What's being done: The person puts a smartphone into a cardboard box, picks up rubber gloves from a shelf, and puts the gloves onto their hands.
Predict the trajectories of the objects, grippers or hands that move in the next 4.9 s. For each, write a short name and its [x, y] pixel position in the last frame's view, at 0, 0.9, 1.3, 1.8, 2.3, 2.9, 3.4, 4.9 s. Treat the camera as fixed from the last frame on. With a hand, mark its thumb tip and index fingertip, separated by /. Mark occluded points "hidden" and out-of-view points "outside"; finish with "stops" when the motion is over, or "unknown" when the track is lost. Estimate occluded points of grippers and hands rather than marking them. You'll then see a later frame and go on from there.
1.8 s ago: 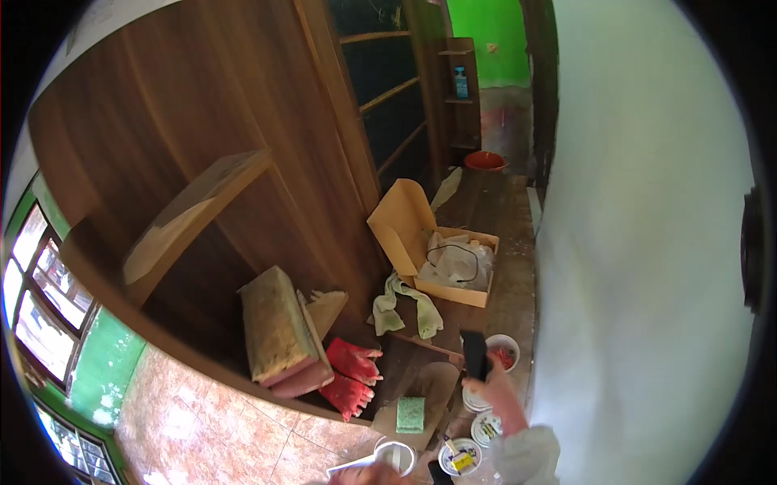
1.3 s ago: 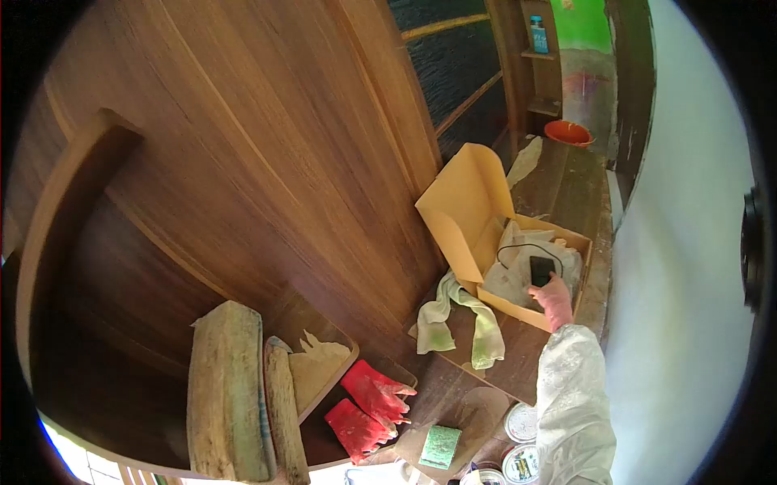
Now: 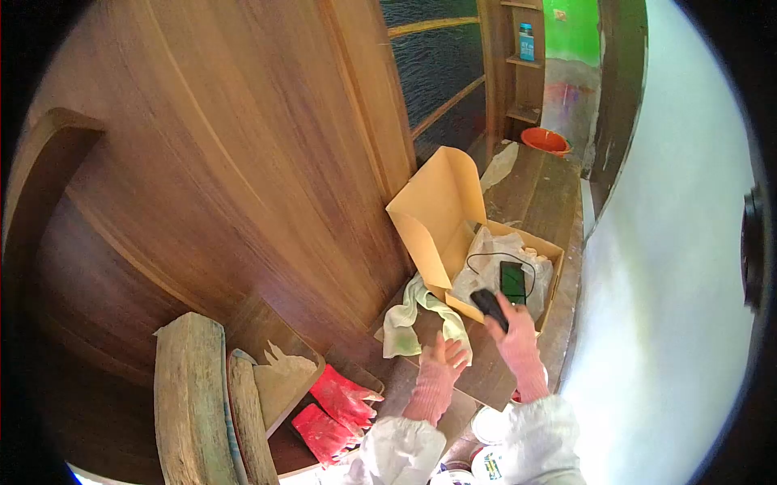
cardboard box with hinged lid: [486, 261] [501, 268] [505, 270] [509, 273] [505, 284] [489, 318] [489, 318] hidden
red rubber glove: [345, 396] [345, 396] [345, 396] [345, 396] [345, 396] [345, 396] [345, 396] outside
red rubber glove: [323, 433] [323, 433] [323, 433] [323, 433] [323, 433] [323, 433] [323, 433] outside
left hand: [442, 337]/[451, 340] [423, 398]/[430, 398] [415, 422]/[422, 423] [401, 436]/[410, 437] outside outside outside unknown
right hand: [488, 322]/[502, 296] [470, 284]/[473, 284] [482, 281]/[487, 288] [506, 319]/[511, 311] [528, 313]/[540, 298] [358, 480]/[360, 462] [381, 482]/[356, 478] unknown

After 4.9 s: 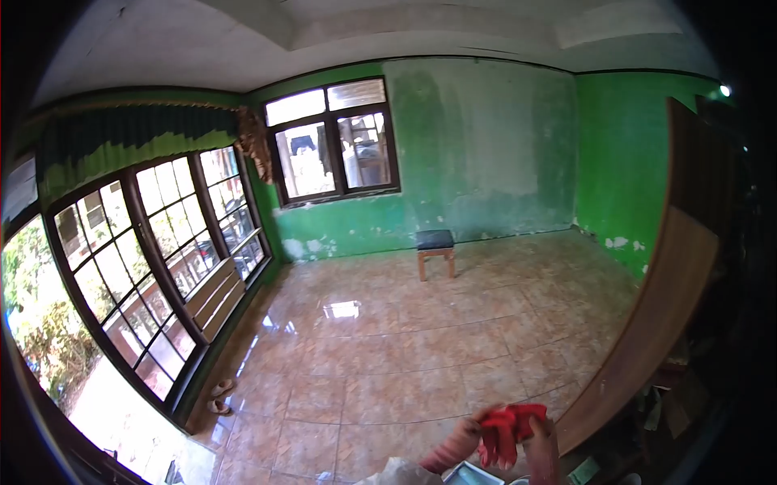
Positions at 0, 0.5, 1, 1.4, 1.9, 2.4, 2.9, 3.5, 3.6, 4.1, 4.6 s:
red rubber glove: [516, 427] [393, 332] [334, 269] [339, 237] [334, 218] [345, 244] [306, 291] [322, 309] [330, 312] [344, 347] [352, 381]
red rubber glove: [490, 441] [358, 362] [311, 286] [327, 250] [329, 238] [370, 214] [324, 286] [331, 310] [336, 317] [353, 322] [336, 346]
left hand: [488, 426]/[500, 405] [356, 311]/[364, 311] [319, 242]/[322, 247] [317, 205]/[320, 214] [313, 194]/[318, 191] [324, 204]/[328, 213] [298, 241]/[307, 252] [305, 278]/[316, 278] [311, 283]/[321, 282] [322, 311]/[331, 314] [317, 343]/[323, 340]
right hand: [535, 414]/[519, 416] [386, 314]/[384, 304] [322, 255]/[328, 249] [318, 206]/[324, 206] [307, 204]/[308, 187] [310, 216]/[311, 213] [278, 247]/[279, 246] [287, 278]/[291, 281] [292, 283]/[297, 284] [326, 317]/[334, 318] [355, 366]/[362, 372]

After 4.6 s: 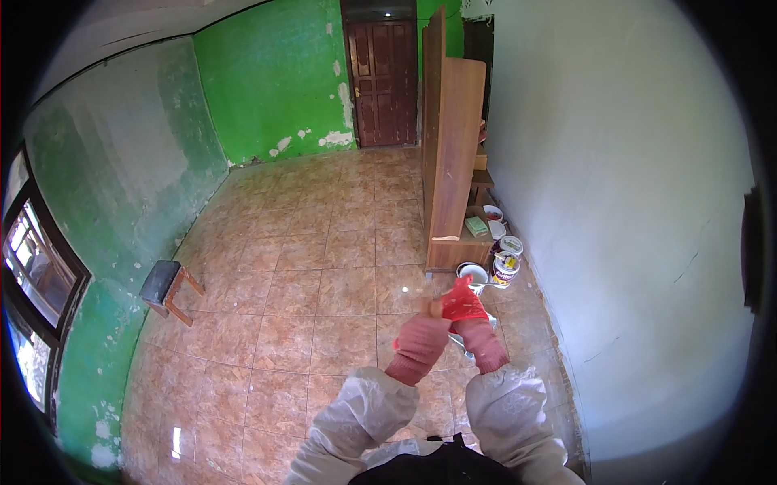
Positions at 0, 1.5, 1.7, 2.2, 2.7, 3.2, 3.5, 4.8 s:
red rubber glove: [463, 303] [476, 332] [481, 333] [495, 333] [544, 307] [564, 300] [559, 298] [600, 317]
red rubber glove: [397, 344] [430, 366] [428, 372] [446, 375] [499, 384] [506, 373] hidden hidden
left hand: [445, 323]/[444, 312] [406, 317]/[412, 326] [405, 323]/[412, 330] [445, 326]/[438, 325] [514, 360]/[513, 349] [522, 350]/[521, 338] [539, 320]/[535, 310] [541, 389]/[547, 377]
right hand: [436, 309]/[444, 300] [517, 281]/[449, 274] [529, 285]/[457, 275] [547, 288]/[474, 272] [582, 275]/[554, 240] [601, 267]/[580, 240] [605, 271]/[586, 239] [644, 295]/[625, 262]

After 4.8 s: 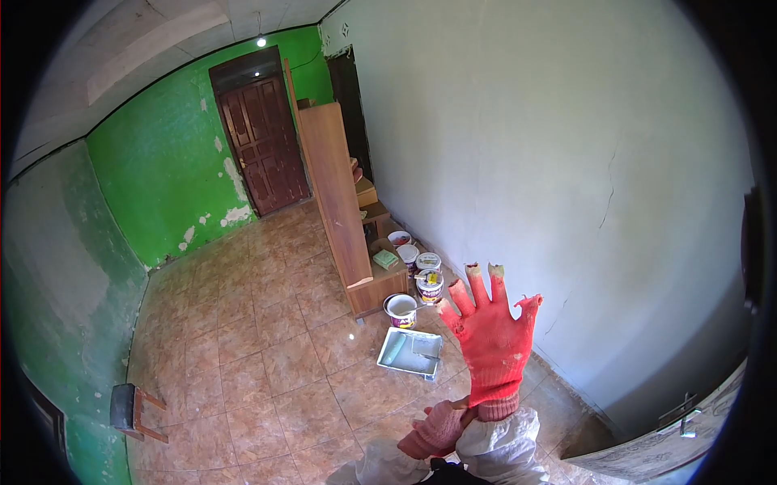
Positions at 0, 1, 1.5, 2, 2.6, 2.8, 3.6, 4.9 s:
red rubber glove: [493, 341] [496, 350] [486, 357] [490, 336] [472, 336] [463, 339] [455, 367] [470, 380]
red rubber glove: hidden hidden [428, 388] [427, 359] [426, 303] [425, 315] [415, 333] [410, 353]
left hand: [478, 411]/[482, 396] [485, 413]/[490, 403] [412, 333]/[414, 331] [424, 333]/[420, 323] [430, 328]/[434, 316] [421, 328]/[426, 310] [424, 353]/[429, 350] [423, 346]/[420, 334]
right hand: [543, 295]/[502, 273] [538, 299]/[492, 277] [473, 311]/[457, 305] [445, 323]/[438, 330] [439, 305]/[431, 314] [430, 311]/[424, 309] [427, 349]/[429, 338] [438, 370]/[432, 363]

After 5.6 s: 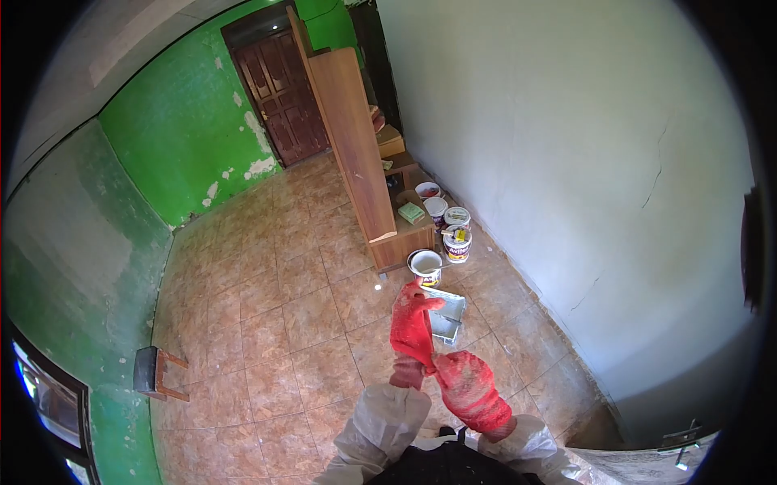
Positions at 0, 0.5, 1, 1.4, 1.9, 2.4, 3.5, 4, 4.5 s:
red rubber glove: [471, 390] [464, 388] [476, 362] [472, 382] [511, 350] [507, 349] [545, 339] [539, 341] [497, 353]
red rubber glove: [413, 324] [415, 321] [435, 333] [424, 317] [481, 336] [481, 320] [471, 336] [487, 357] [449, 325]
left hand: [438, 305]/[432, 292] [440, 299]/[445, 292] [459, 321]/[467, 314] [452, 300]/[460, 298] [463, 336]/[466, 330] [481, 331]/[482, 325] [473, 291]/[469, 293] [495, 298]/[491, 288] [440, 272]/[441, 276]
right hand: [440, 373]/[435, 363] [429, 372]/[425, 359] [447, 344]/[449, 331] [440, 360]/[437, 356] [495, 318]/[493, 324] [494, 313]/[488, 315] [575, 298]/[541, 281] [559, 304]/[525, 295] [496, 376]/[494, 352]

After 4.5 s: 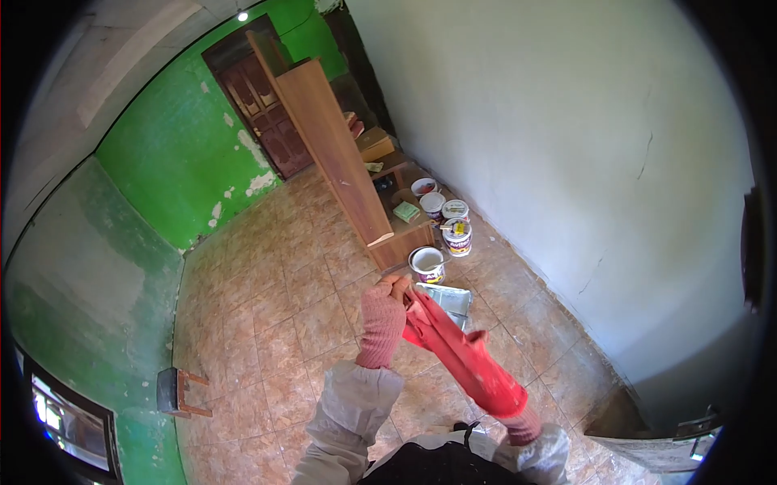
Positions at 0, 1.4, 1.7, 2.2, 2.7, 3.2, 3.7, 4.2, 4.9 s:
red rubber glove: [467, 358] [377, 310] [377, 302] [385, 339] [373, 306] [388, 319] [389, 299] [390, 294] [372, 318]
red rubber glove: [414, 332] [323, 357] [329, 357] [385, 383] [344, 338] [356, 357] [371, 354] [356, 346] [349, 371]
left hand: [399, 279]/[402, 282] [303, 273]/[313, 279] [305, 294]/[303, 292] [379, 315]/[388, 300] [344, 284]/[354, 282] [388, 282]/[386, 274] [383, 266]/[377, 258] [378, 257]/[376, 255] [362, 273]/[363, 266]
right hand: [470, 381]/[467, 356] [390, 345]/[385, 333] [427, 322]/[426, 318] [398, 347]/[386, 331] [506, 396]/[518, 376] [394, 350]/[373, 326] [427, 372]/[436, 341] [513, 441]/[523, 430] [389, 335]/[368, 331]

